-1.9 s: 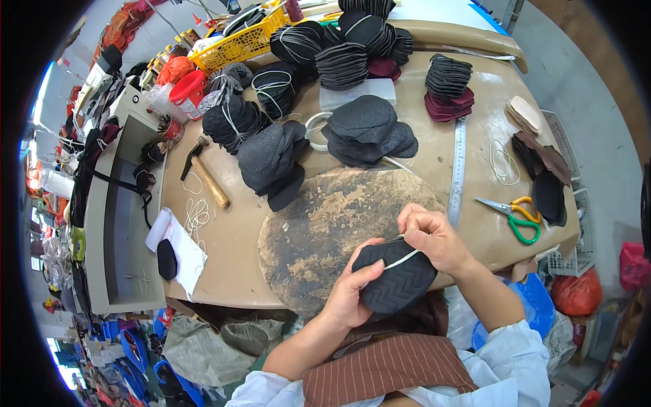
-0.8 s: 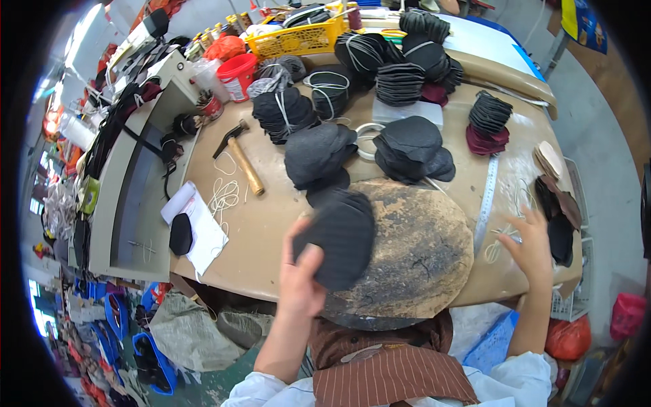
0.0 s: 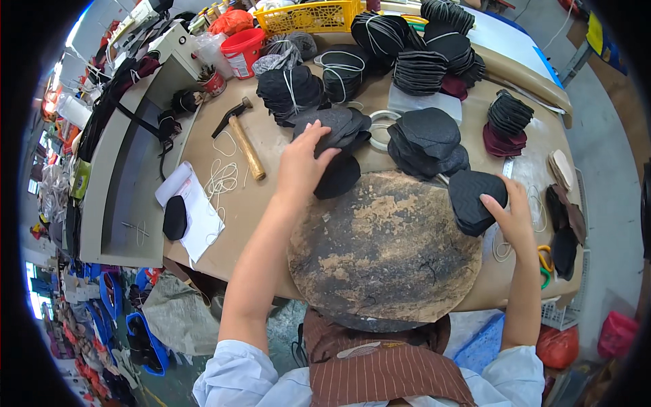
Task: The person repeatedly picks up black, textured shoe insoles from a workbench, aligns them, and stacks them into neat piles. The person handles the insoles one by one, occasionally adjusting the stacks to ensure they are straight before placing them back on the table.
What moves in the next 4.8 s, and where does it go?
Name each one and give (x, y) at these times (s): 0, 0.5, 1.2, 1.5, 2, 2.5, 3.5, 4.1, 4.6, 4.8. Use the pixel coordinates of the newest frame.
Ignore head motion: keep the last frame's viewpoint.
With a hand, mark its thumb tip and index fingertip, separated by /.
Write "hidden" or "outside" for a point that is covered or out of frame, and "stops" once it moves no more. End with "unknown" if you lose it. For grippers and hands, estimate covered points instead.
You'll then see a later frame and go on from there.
black zigzag insole: hidden hidden (505, 233) (509, 270) (412, 302) (410, 300) (410, 298) (277, 228) stops
black zigzag insole: hidden hidden hidden hidden hidden hidden hidden (478, 197) (402, 267) (396, 265)
smooth black sole pieces: (328, 126) (307, 111) (361, 273) stops
smooth black sole piece: hidden hidden (322, 125) (401, 200) (387, 255) (387, 255) (387, 255) hidden hidden hidden
left hand: (334, 152)/(325, 127) (293, 117)/(295, 109) (291, 118)/(298, 103) (368, 239)/(378, 230) (382, 343)/(386, 320) (353, 337)/(355, 328) (404, 344)/(407, 303) (364, 299)/(360, 258) (388, 337)/(376, 296) (386, 333)/(378, 296)
right hand: (486, 197)/(495, 178) (485, 195)/(491, 173) (523, 233)/(526, 224) (531, 267)/(534, 256) (428, 295)/(427, 287) (421, 291)/(423, 282) (425, 293)/(442, 285) (489, 193)/(493, 171) (420, 258)/(418, 246) (404, 255)/(405, 247)

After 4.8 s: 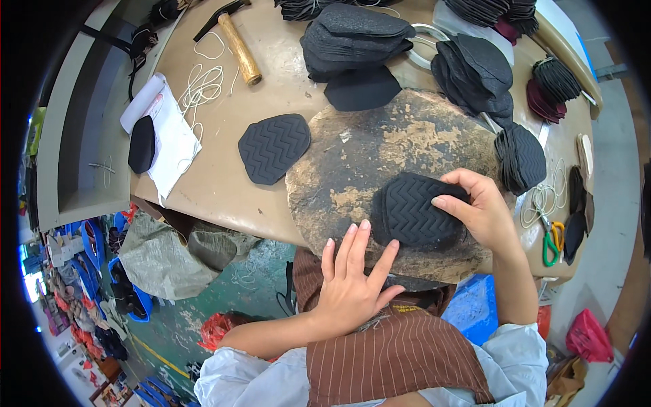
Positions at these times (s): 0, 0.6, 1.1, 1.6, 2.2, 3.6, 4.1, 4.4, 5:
black zigzag insole: (423, 211) (417, 208) (426, 222) (277, 146) (277, 146) hidden hidden hidden hidden
black zigzag insole: hidden hidden hidden (527, 155) (533, 198) (276, 148) (268, 150) stops
black zigzag insole: hidden hidden hidden hidden hidden hidden hidden (522, 151) (431, 253)
small stack of smooth black sole pieces: (362, 89) (362, 89) (362, 89) (362, 89) (362, 89) (362, 89) (412, 91) (414, 209) (388, 210)
left hand: (397, 289)/(395, 246) (406, 293)/(407, 245) (398, 235)/(367, 161) (348, 247)/(341, 204) (380, 288)/(383, 249) (289, 158)/(249, 115) (383, 109)/(380, 92) (386, 220)/(360, 172) (388, 294)/(387, 259)
right hand: (436, 200)/(436, 190) (431, 203)/(435, 190) (449, 230)/(468, 216) (536, 158)/(546, 138) (545, 190)/(544, 173) (493, 193)/(504, 194) (555, 167)/(557, 156) (525, 157)/(534, 137) (452, 228)/(455, 217)

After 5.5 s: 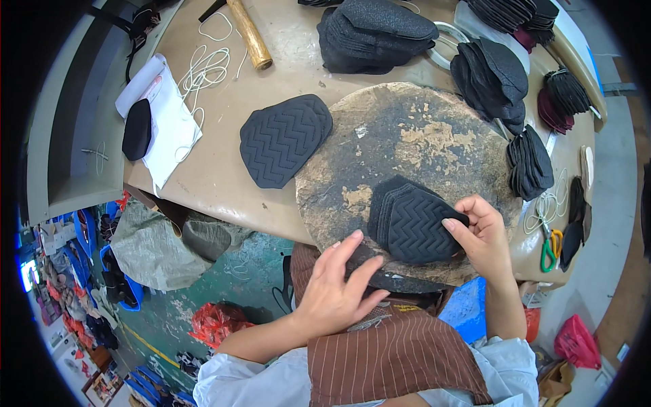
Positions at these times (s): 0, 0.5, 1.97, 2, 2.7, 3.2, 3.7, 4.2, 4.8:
black zigzag insole: (424, 226) (423, 222) (290, 146) (290, 146) (290, 146) (290, 146) (290, 146) hidden hidden
black zigzag insole: hidden hidden (548, 152) (551, 152) (421, 222) (421, 223) (434, 251) (281, 141) (281, 141)
black zigzag insole: hidden hidden hidden hidden hidden hidden hidden (537, 158) (424, 225)
left hand: (381, 294)/(378, 259) (399, 303)/(409, 266) (377, 276)/(388, 244) (378, 280)/(389, 248) (387, 299)/(378, 270) (395, 296)/(394, 249) (399, 254)/(380, 183) (318, 216)/(302, 176) (381, 293)/(384, 263)
right hand: (447, 222)/(453, 213) (445, 224)/(452, 215) (546, 155)/(554, 136) (550, 156)/(558, 140) (434, 220)/(440, 213) (433, 221)/(442, 214) (450, 255)/(467, 240) (542, 163)/(549, 144) (442, 215)/(442, 203)

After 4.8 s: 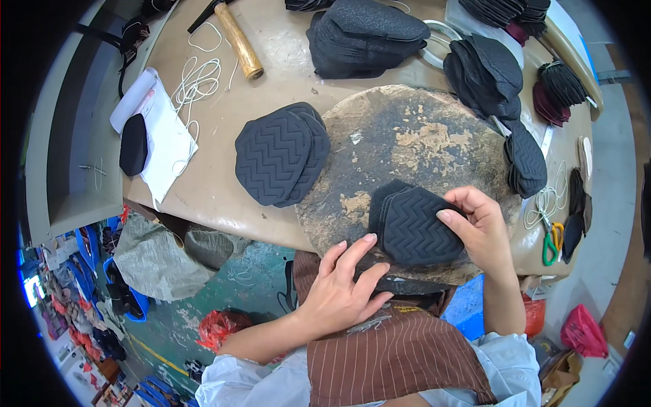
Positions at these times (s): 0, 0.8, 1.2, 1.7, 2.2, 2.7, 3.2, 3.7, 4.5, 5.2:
black zigzag insole: (422, 227) (417, 226) (395, 234) (268, 165) (268, 165) (268, 165) (268, 165) hidden hidden hidden
black zigzag insole: hidden hidden hidden (528, 149) (421, 226) (416, 226) (415, 223) (262, 159) (267, 159) (267, 159)
black zigzag insole: hidden hidden hidden hidden hidden hidden hidden (530, 162) (417, 222) (407, 217)
left hand: (383, 296)/(385, 267) (396, 288)/(396, 246) (365, 246)/(334, 184) (372, 271)/(377, 238) (383, 290)/(382, 259) (387, 298)/(379, 261) (417, 290)/(406, 223) (243, 171)/(194, 130) (382, 288)/(383, 251) (385, 295)/(383, 252)
right hand: (440, 217)/(439, 205) (431, 219)/(441, 206) (470, 233)/(483, 210) (532, 157)/(543, 139) (434, 217)/(434, 206) (428, 218)/(433, 207) (436, 220)/(449, 207) (532, 162)/(539, 138) (432, 209)/(433, 195) (417, 208)/(423, 196)

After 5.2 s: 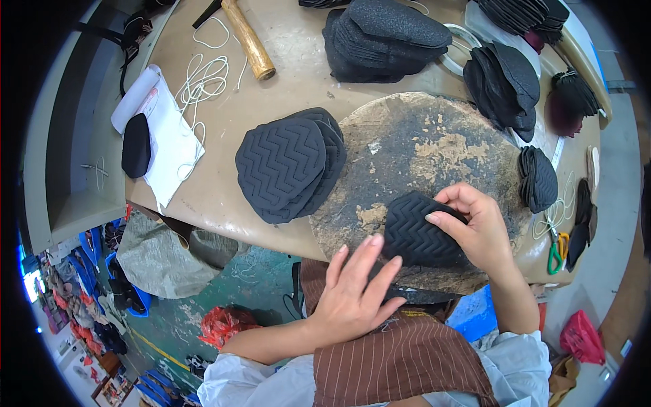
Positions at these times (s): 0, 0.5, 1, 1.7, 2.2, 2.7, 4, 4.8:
black zigzag insole: (424, 230) (413, 254) (294, 171) (294, 171) (294, 171) (294, 171) (294, 171) hidden
black zigzag insole: hidden hidden hidden (542, 177) (573, 219) (437, 247) (427, 258) (291, 179)
thin stack of smooth black sole pieces: hidden hidden (392, 23) (429, 188) (427, 235) stops
left hand: (396, 302)/(397, 262) (408, 253)/(384, 185) (369, 52)/(385, 6) (415, 219)/(442, 187) (402, 299)/(414, 268) (387, 300)/(394, 271) (423, 285)/(430, 233) (390, 300)/(405, 271)
right hand: (432, 218)/(439, 206) (444, 246)/(462, 231) (484, 257)/(488, 248) (544, 183)/(550, 165) (568, 217)/(580, 194) (453, 245)/(455, 230) (452, 273)/(466, 264) (540, 190)/(545, 158)

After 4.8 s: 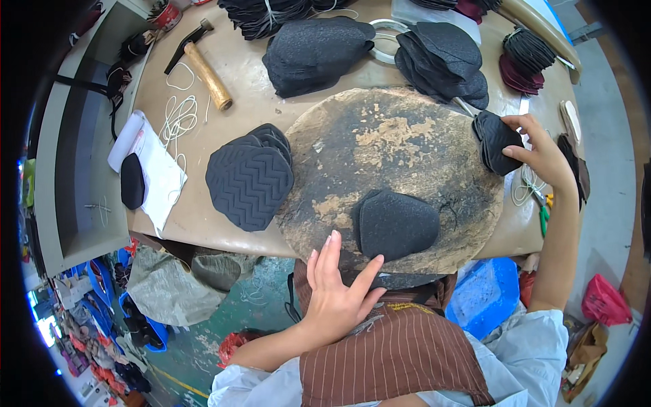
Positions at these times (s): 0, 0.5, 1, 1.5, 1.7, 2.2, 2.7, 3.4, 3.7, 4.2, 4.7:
black zigzag insole: (501, 140) (510, 151) (405, 227) (402, 227) (402, 226) (400, 223) (313, 242) hidden hidden hidden hidden
stack of layered black insoles: hidden hidden hidden hidden hidden hidden hidden (296, 216) (307, 185) (296, 180) (302, 185)
left hand: (374, 291)/(378, 259) (376, 293)/(378, 259) (376, 293)/(378, 261) (375, 298)/(372, 265) (390, 299)/(389, 260) (410, 280)/(415, 238) (186, 207)/(189, 192) (319, 250)/(226, 210) (330, 225)/(243, 173) (330, 230)/(242, 178) (338, 233)/(245, 181)
right hand: (509, 154)/(506, 119) (518, 158)/(526, 136) (417, 219)/(416, 202) (412, 217)/(415, 204) (411, 216)/(413, 205) (430, 227)/(444, 218) (343, 217)/(331, 159) (331, 227)/(302, 139) (335, 230)/(328, 121) (353, 228)/(331, 178) (354, 223)/(349, 204)

